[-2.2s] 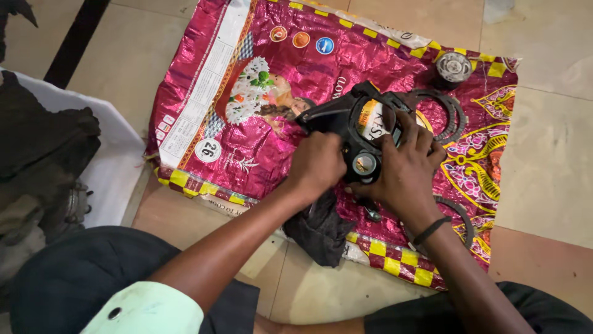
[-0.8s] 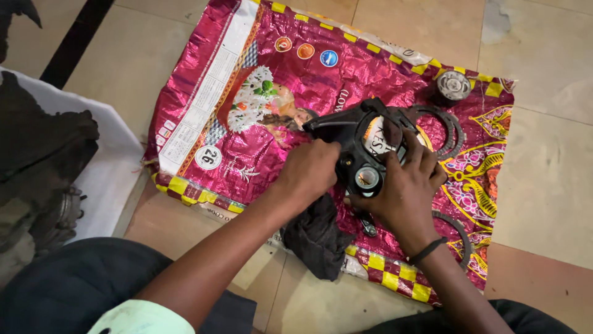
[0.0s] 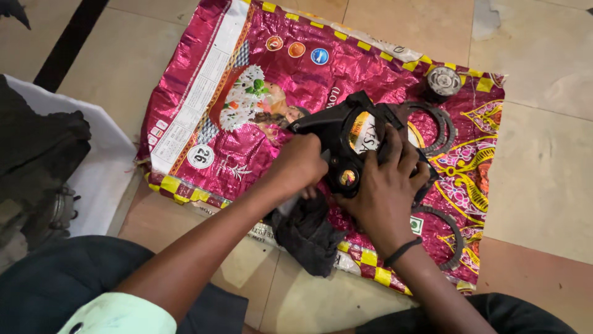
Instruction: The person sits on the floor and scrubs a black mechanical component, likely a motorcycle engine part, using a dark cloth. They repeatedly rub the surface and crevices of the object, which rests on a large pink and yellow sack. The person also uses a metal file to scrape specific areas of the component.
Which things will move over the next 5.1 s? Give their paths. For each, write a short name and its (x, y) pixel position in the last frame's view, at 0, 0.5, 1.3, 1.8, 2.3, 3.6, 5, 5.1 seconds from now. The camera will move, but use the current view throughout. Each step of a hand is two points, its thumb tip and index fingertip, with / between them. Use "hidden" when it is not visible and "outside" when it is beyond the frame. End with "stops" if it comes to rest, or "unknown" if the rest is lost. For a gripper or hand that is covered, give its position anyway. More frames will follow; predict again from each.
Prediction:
flat metal file blade: (293, 200) (332, 203) (326, 201) (319, 203) (312, 204) (313, 208) (316, 178) (314, 179)
left hand: (317, 169)/(314, 178) (328, 166)/(326, 174) (328, 161)/(326, 172) (325, 150)/(320, 148) (325, 162)/(322, 160) (329, 161)/(327, 161) (326, 163)/(329, 168) (327, 167)/(329, 174)

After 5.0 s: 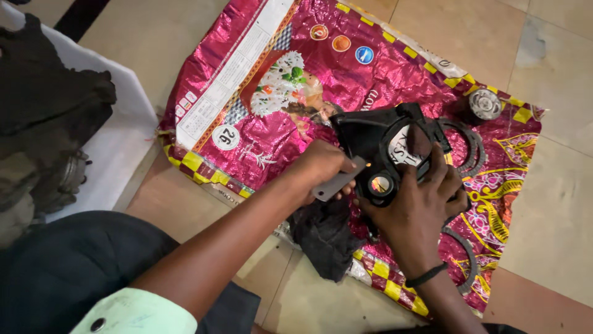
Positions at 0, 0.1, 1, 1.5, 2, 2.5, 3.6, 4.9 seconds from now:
flat metal file blade: (338, 180) (334, 180) (341, 186) (338, 191) (335, 196) (332, 201) (326, 215) hidden
left hand: (352, 166)/(353, 173) (350, 170)/(351, 177) (356, 174)/(358, 179) (347, 176)/(353, 169) (360, 177)/(360, 171) (362, 171)/(349, 182) (371, 176)/(367, 180) (375, 173)/(375, 166)
right hand: (359, 197)/(406, 172) (363, 200)/(404, 170) (375, 215)/(407, 161) (375, 214)/(417, 148) (386, 212)/(412, 159) (382, 209)/(411, 161) (377, 213)/(426, 136) (374, 212)/(419, 158)

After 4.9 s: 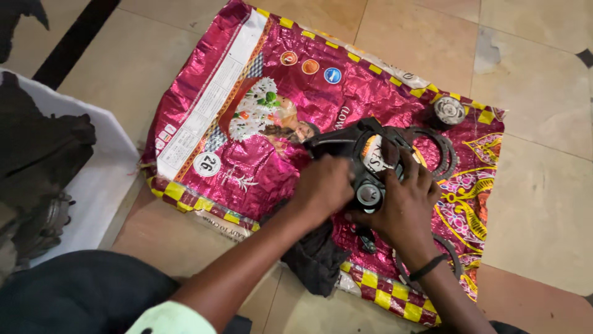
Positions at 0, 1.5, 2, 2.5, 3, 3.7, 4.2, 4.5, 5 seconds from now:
black engine cover: (367, 169) (358, 172) (361, 174) (361, 174) (357, 173) (366, 190) (382, 199) stops
dark cloth: (313, 256) (313, 256) (313, 256) (313, 256) (313, 256) (313, 256) (308, 235) (319, 200) (338, 203)
flat metal file blade: hidden hidden (344, 169) (344, 169) (339, 164) (287, 192) (275, 205) (289, 207) (315, 210)
left hand: (346, 180)/(347, 174) (342, 167)/(338, 164) (348, 181)/(339, 179) (347, 179)/(339, 175) (342, 173)/(333, 169) (283, 185)/(285, 184) (275, 199)/(272, 186) (311, 202)/(309, 198) (316, 200)/(317, 197)
right hand: (350, 218)/(384, 163) (349, 223)/(381, 173) (347, 221)/(385, 163) (345, 220)/(380, 171) (346, 221)/(380, 178) (345, 222)/(384, 157) (321, 233)/(331, 221) (317, 199)/(333, 181) (342, 192)/(348, 184)

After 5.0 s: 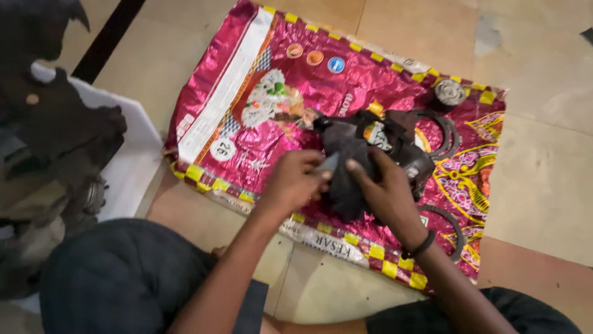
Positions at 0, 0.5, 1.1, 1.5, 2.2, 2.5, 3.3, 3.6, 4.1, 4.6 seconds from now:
black engine cover: (391, 150) (391, 150) (403, 145) (408, 144) (400, 148) (399, 147) stops
dark cloth: (348, 172) (360, 173) (339, 164) (360, 183) (351, 182) (359, 195) (351, 200) (348, 188) (341, 189) (340, 196)
flat metal file blade: (325, 166) (229, 205) (264, 170) stops
left hand: (329, 174)/(330, 171) (287, 173)/(274, 173) (310, 144)/(305, 134) (364, 143)/(367, 133) (348, 154)/(355, 139) (355, 180)/(370, 156) (361, 192)/(372, 154) (326, 152)/(343, 137) (323, 164)/(336, 145) (321, 178)/(339, 157)
right hand: (352, 163)/(358, 157) (366, 143)/(369, 137) (364, 161)/(379, 144) (359, 187)/(404, 126) (364, 195)/(410, 130) (365, 197)/(410, 130) (363, 194)/(409, 131) (362, 196)/(408, 130) (362, 190)/(409, 130) (358, 188)/(404, 131)

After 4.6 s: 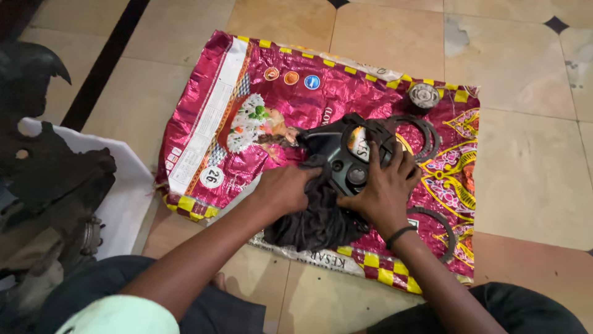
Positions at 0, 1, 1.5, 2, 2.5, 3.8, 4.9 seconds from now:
dark cloth: (315, 213) (318, 200) (316, 200) (320, 201) (319, 205) (317, 204) (322, 207)
left hand: (300, 196)/(317, 173) (328, 166)/(334, 160) (335, 151)/(336, 147) (341, 148)/(342, 144) (326, 174)/(332, 171) (326, 178)/(329, 168) (330, 162)/(340, 157)
right hand: (339, 201)/(374, 140) (339, 199)/(374, 138) (336, 197)/(370, 138) (336, 197)/(371, 137) (334, 193)/(376, 134) (331, 191)/(371, 135) (336, 196)/(369, 134)

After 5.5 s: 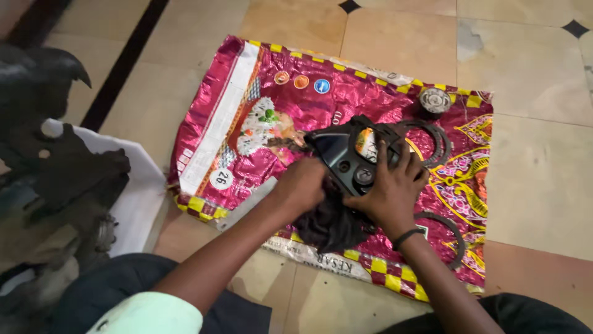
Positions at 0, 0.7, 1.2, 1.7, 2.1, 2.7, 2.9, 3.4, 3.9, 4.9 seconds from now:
black engine cover: (359, 161) (357, 162) (359, 160) (362, 158) (360, 159) (363, 164) (365, 162) (362, 163) (366, 157) (373, 153)
dark cloth: (328, 217) (310, 200) (327, 210) (326, 207) (313, 196) (316, 196) (319, 198) (321, 210) (325, 203) (337, 193)
left hand: (318, 184)/(323, 177) (340, 212)/(354, 202) (320, 196)/(335, 172) (312, 191)/(334, 173) (328, 217)/(345, 191) (294, 155)/(304, 131) (302, 160)/(316, 134) (315, 179)/(323, 172) (328, 173)/(328, 169) (322, 164)/(332, 142)
right hand: (344, 200)/(382, 138) (354, 216)/(376, 143) (353, 217)/(376, 145) (356, 216)/(378, 145) (354, 213)/(379, 144) (361, 219)/(380, 147) (358, 216)/(381, 144) (355, 216)/(382, 146) (363, 221)/(375, 142) (372, 189)/(376, 145)

